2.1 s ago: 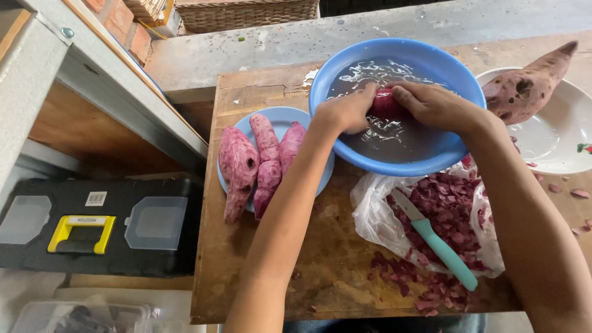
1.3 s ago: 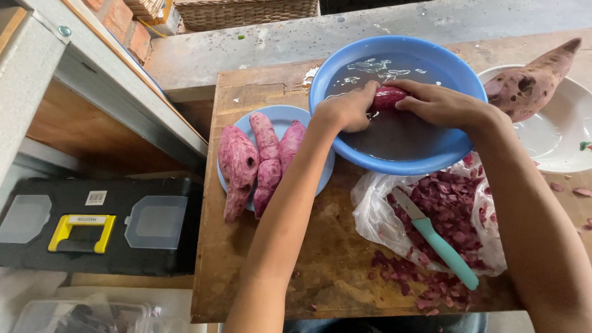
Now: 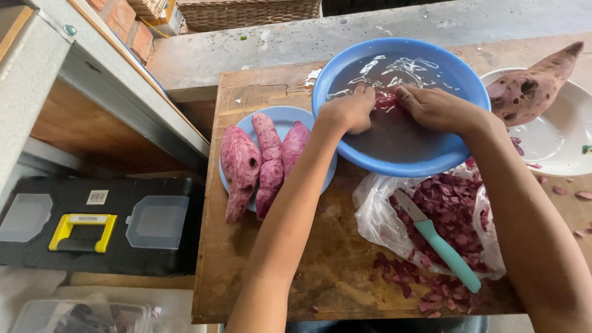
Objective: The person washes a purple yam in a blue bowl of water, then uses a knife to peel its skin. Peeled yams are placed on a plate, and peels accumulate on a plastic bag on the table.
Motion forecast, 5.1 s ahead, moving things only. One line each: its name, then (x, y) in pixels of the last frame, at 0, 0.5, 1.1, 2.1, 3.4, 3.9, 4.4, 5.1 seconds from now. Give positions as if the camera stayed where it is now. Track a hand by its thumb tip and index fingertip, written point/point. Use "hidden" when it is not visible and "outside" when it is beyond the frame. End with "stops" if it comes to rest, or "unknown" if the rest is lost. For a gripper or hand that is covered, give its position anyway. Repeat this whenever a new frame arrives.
wet dark purple yam: (388, 101) (392, 101) (390, 101) (390, 105) (389, 100) (391, 101) (395, 100) (399, 95)
left hand: (372, 125)/(369, 90) (360, 122)/(373, 88) (364, 124)/(373, 84) (370, 127)/(376, 97) (364, 123)/(373, 105) (366, 127)/(378, 78) (359, 123)/(379, 80) (392, 113)/(381, 89)
right hand: (397, 92)/(394, 104) (389, 116)/(390, 92) (401, 93)/(384, 87) (393, 84)/(391, 87) (400, 91)/(389, 89) (425, 124)/(391, 90) (393, 121)/(383, 84) (409, 86)/(401, 88)

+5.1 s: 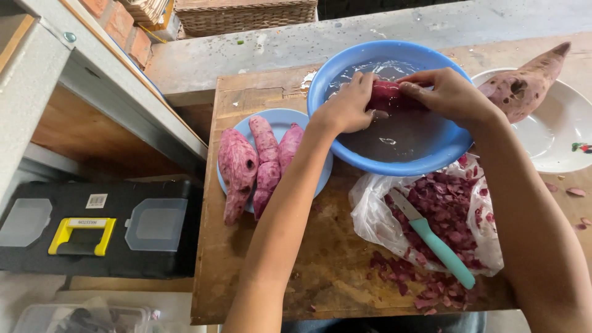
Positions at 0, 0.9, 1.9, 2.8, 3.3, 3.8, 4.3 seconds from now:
wet dark purple yam: (393, 95) (407, 85) (407, 89) (388, 101) (381, 110) (383, 105) (385, 104)
left hand: (387, 114)/(376, 90) (392, 81)/(395, 86) (392, 132)/(390, 98) (363, 125)/(377, 87) (365, 131)/(377, 101) (363, 120)/(377, 95) (361, 112)/(372, 99)
right hand: (403, 87)/(395, 89) (430, 58)/(428, 52) (406, 90)/(422, 49) (401, 89)/(403, 100) (390, 97)/(395, 115) (380, 108)/(401, 119) (381, 105)/(382, 93)

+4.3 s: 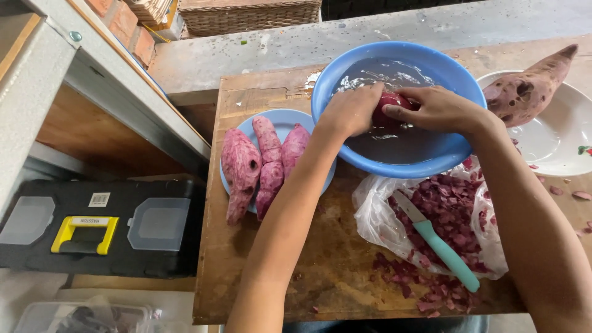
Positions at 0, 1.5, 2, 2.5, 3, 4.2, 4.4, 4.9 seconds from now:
wet dark purple yam: (389, 105) (390, 102) (389, 104) (404, 80) (413, 90) (397, 108) (394, 111) (389, 114)
left hand: (365, 114)/(376, 101) (379, 127)/(379, 95) (386, 132)/(384, 87) (396, 87)/(382, 81) (396, 130)/(395, 98) (396, 139)/(391, 101) (392, 138)/(390, 102) (392, 136)/(378, 90)
right hand: (385, 107)/(386, 95) (393, 84)/(391, 101) (386, 97)/(389, 101) (438, 52)/(431, 54) (454, 35)/(437, 67) (398, 86)/(415, 94) (399, 91)/(417, 108) (394, 103)/(397, 115)

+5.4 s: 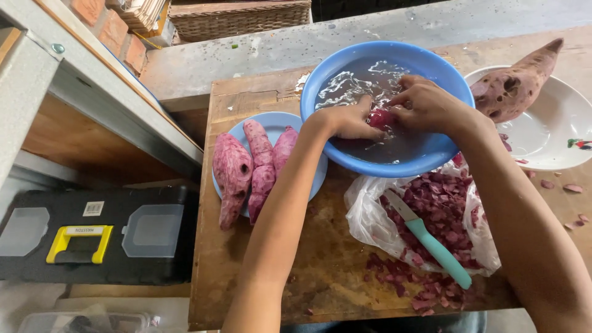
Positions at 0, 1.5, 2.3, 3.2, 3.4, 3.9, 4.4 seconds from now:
right hand: (390, 107)/(385, 117) (373, 102)/(388, 126) (368, 103)/(383, 128) (372, 96)/(394, 117) (376, 98)/(394, 115) (372, 97)/(385, 120) (368, 91)/(391, 118)

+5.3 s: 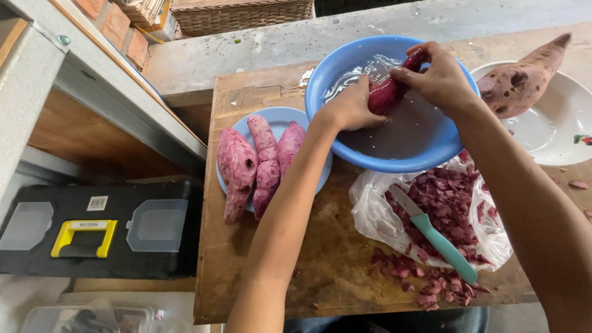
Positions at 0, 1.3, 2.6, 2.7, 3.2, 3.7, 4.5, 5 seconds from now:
wet dark purple yam: (391, 89) (386, 96) (391, 88) (389, 88) (382, 81) (385, 90) (378, 94) (389, 108)
left hand: (389, 121)/(373, 92) (398, 122)/(374, 95) (401, 118)/(381, 87) (398, 119)/(376, 81) (381, 108)/(371, 66) (369, 114)/(371, 84) (353, 114)/(360, 88) (349, 103)/(363, 85)
right hand: (391, 72)/(407, 55) (409, 59)/(412, 70) (412, 52)/(415, 68) (394, 59)/(410, 67) (409, 60)/(407, 65) (408, 77)/(410, 94) (375, 108)/(375, 86) (377, 80)/(379, 86)

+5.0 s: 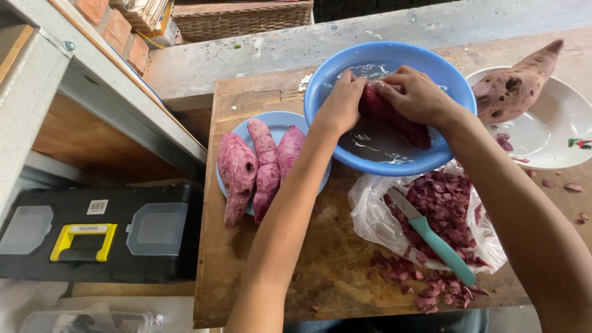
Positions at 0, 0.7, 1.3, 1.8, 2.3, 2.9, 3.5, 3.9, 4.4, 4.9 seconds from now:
wet dark purple yam: (388, 113) (401, 89) (391, 93) (387, 103) (392, 120) (389, 120) (389, 116) (393, 115) (395, 111) (388, 108)
left hand: (349, 108)/(363, 90) (381, 92)/(389, 99) (389, 115)/(378, 67) (400, 126)/(380, 93) (414, 125)/(388, 106) (408, 129)/(388, 108) (403, 131)/(389, 105) (400, 128)/(392, 100) (406, 137)/(388, 95) (402, 142)/(386, 99)
right hand: (377, 85)/(378, 91) (394, 69)/(400, 55) (392, 68)/(383, 67) (383, 86)/(389, 79) (379, 87)/(392, 96) (382, 88)/(397, 88) (382, 88)/(398, 88) (390, 84)/(405, 83) (399, 86)/(407, 90) (384, 86)/(405, 91)

